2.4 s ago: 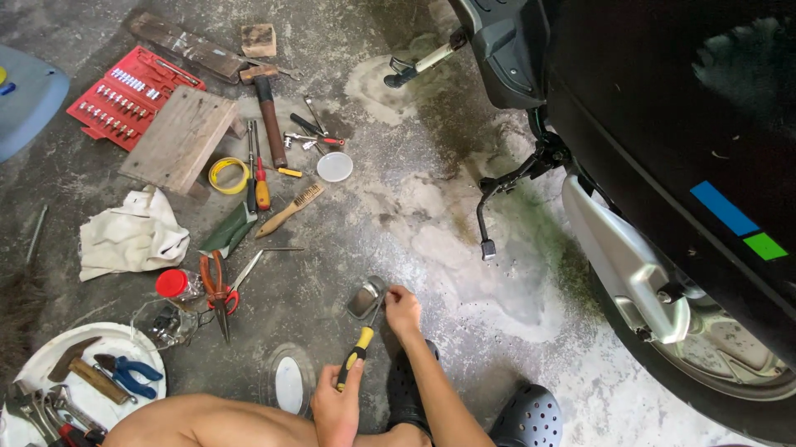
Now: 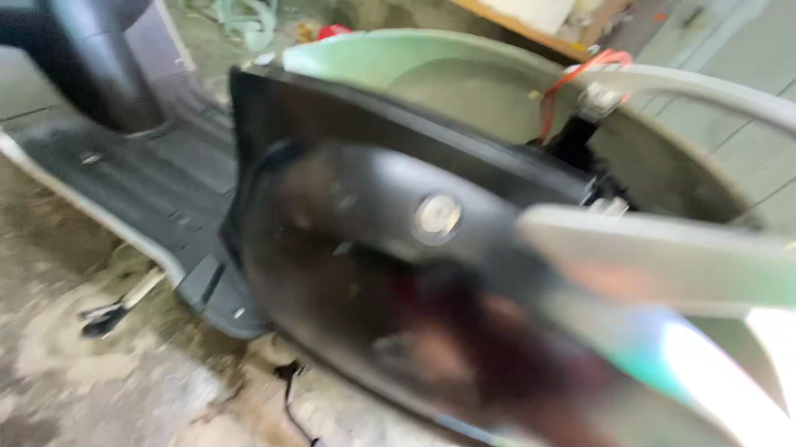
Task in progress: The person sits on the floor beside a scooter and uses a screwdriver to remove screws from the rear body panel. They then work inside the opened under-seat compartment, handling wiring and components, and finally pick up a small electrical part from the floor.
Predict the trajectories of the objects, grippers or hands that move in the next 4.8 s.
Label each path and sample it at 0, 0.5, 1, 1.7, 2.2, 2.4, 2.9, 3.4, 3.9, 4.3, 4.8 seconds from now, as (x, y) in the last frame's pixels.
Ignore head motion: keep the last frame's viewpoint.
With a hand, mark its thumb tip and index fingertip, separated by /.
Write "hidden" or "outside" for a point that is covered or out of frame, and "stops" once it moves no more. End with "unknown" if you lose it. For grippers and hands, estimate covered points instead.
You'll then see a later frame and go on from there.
thin metal rod: hidden hidden hidden hidden (563, 16) (714, 75) (707, 96) hidden hidden hidden hidden

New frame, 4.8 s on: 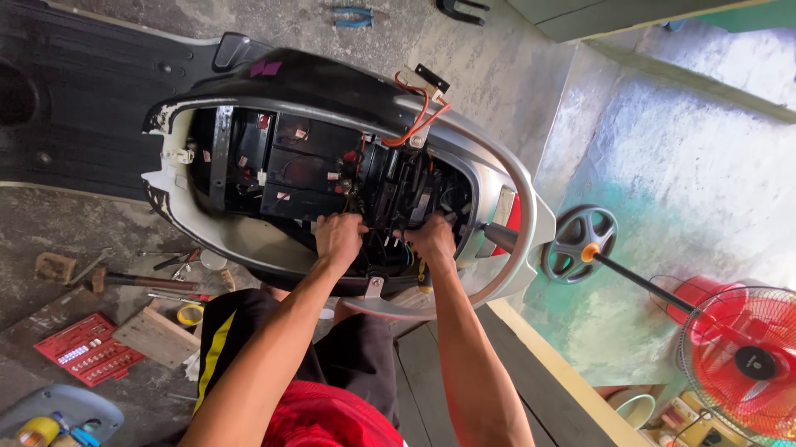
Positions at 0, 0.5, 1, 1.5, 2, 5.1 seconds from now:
yellow and black screwdriver: (424, 258) (427, 261) (418, 258) (418, 259) (412, 259) (373, 324)
thin metal rod: hidden hidden (331, 247) (310, 271) (292, 260) hidden
left hand: (355, 233)/(362, 232) (356, 235)/(360, 234) (321, 247)/(317, 249) (294, 276)/(291, 275) (282, 276)/(280, 272) (155, 235)/(130, 225)
right hand: (396, 234)/(418, 239) (406, 240)/(420, 250) (408, 230)/(428, 210) (400, 232)/(429, 215) (401, 238)/(426, 220) (353, 336)/(357, 327)

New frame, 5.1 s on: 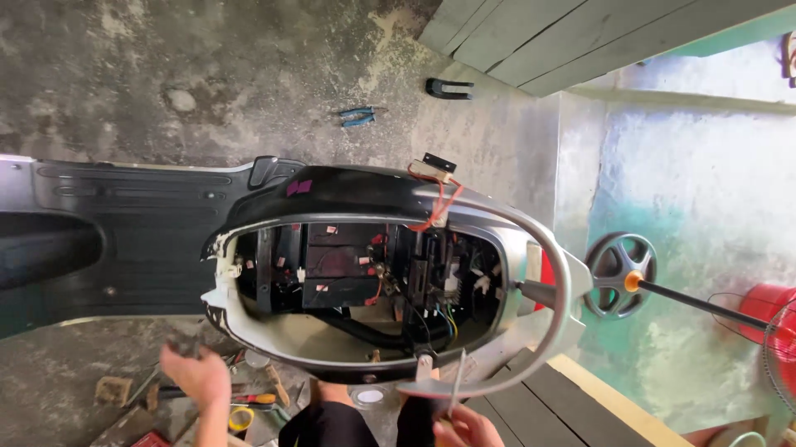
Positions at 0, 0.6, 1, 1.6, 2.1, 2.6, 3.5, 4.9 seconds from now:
yellow and black screwdriver: (451, 407) (460, 405) (474, 427) (472, 427) (474, 426) (475, 424) (465, 410) (468, 420)
left hand: (209, 346)/(183, 339) (479, 434)/(455, 411) (510, 446)/(486, 425) (507, 445)/(485, 423) outside/(483, 426) outside/(485, 422) (435, 333)/(415, 331) (403, 320)/(384, 354)
right hand: (435, 426)/(433, 412) (458, 391)/(445, 397) (465, 391)/(452, 396) (458, 388)/(451, 401) (462, 390)/(450, 401) (462, 389)/(446, 397) (463, 379)/(455, 392) (467, 395)/(450, 405)

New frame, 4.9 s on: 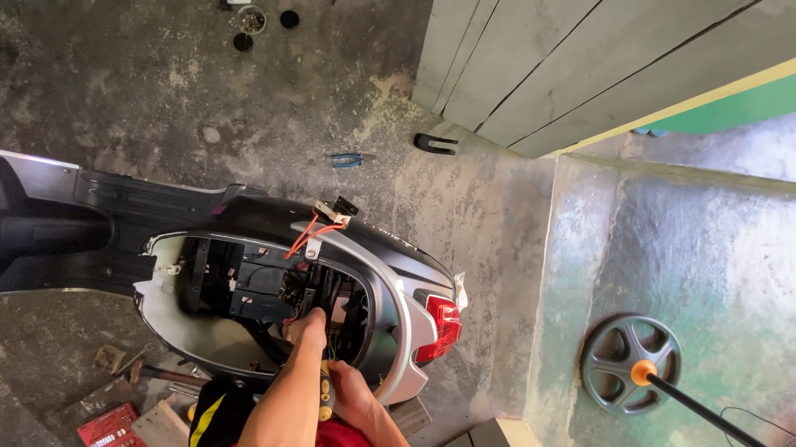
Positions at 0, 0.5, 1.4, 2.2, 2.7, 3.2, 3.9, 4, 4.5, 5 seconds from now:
yellow and black screwdriver: (325, 382) (333, 393) (328, 370) (344, 357) (341, 352) (334, 371) (333, 353) (334, 347) (352, 340) hidden
left hand: (317, 310)/(298, 339) (319, 315)/(306, 331) (345, 378)/(328, 364) (354, 367)/(339, 365) (355, 359)/(339, 360) (346, 399)/(325, 370) (337, 374)/(320, 376) (340, 380)/(328, 362) (355, 345)/(338, 364) (334, 359)/(329, 342)
right hand: (329, 361)/(311, 366) (332, 367)/(316, 373) (341, 350)/(328, 356) (344, 344)/(333, 356) (342, 339)/(338, 352) (335, 345)/(330, 356) (338, 338)/(329, 349) (335, 335)/(324, 350) (343, 346)/(352, 333) (345, 337)/(345, 322)

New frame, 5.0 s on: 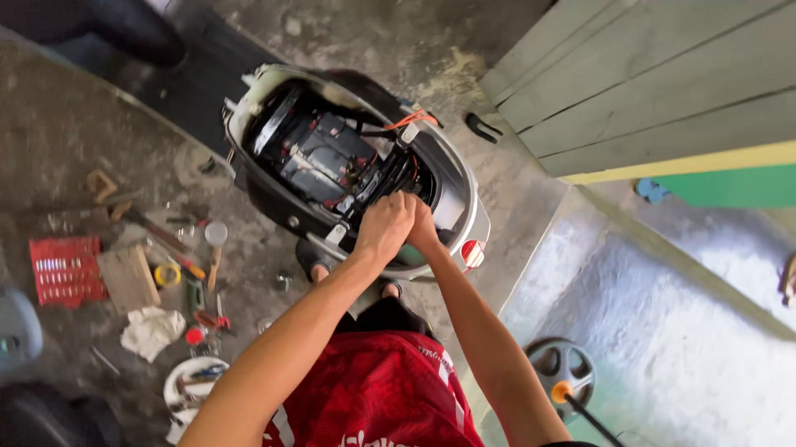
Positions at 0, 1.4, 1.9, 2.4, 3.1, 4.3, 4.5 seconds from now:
left hand: (400, 219)/(403, 202) (391, 199)/(380, 197) (388, 210)/(379, 204) (403, 217)/(389, 214) (401, 229)/(386, 227) (391, 236)/(378, 230) (387, 234)/(374, 241)
right hand: (393, 218)/(397, 206) (386, 213)/(378, 193) (390, 202)/(383, 194) (381, 206)/(363, 206) (391, 210)/(365, 221) (392, 231)/(365, 231) (393, 228)/(365, 227)

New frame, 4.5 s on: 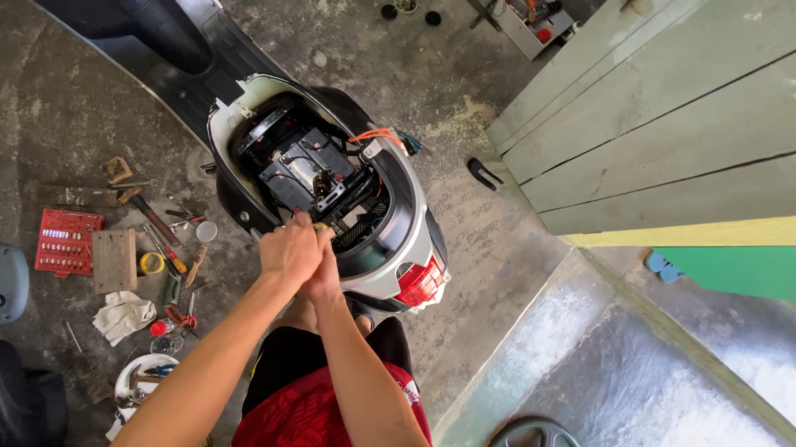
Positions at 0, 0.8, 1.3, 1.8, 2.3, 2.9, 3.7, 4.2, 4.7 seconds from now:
yellow and black screwdriver: (320, 230) (315, 219) (308, 220) (294, 227) (293, 233) (295, 230) (312, 234) (316, 236) (320, 233)
left hand: (314, 232)/(300, 237) (325, 216)/(302, 220) (312, 218)/(288, 229) (294, 232)/(273, 238) (295, 235)/(273, 240) (302, 236)/(279, 242) (320, 241)/(297, 249) (324, 243)/(301, 249) (330, 239)/(310, 242)
right hand: (329, 231)/(299, 224) (346, 224)/(344, 216) (353, 235)/(354, 226) (341, 227)/(344, 220) (345, 228)/(347, 229) (340, 229)/(344, 229) (391, 220)/(395, 219) (384, 213)/(382, 209) (381, 213)/(380, 209)

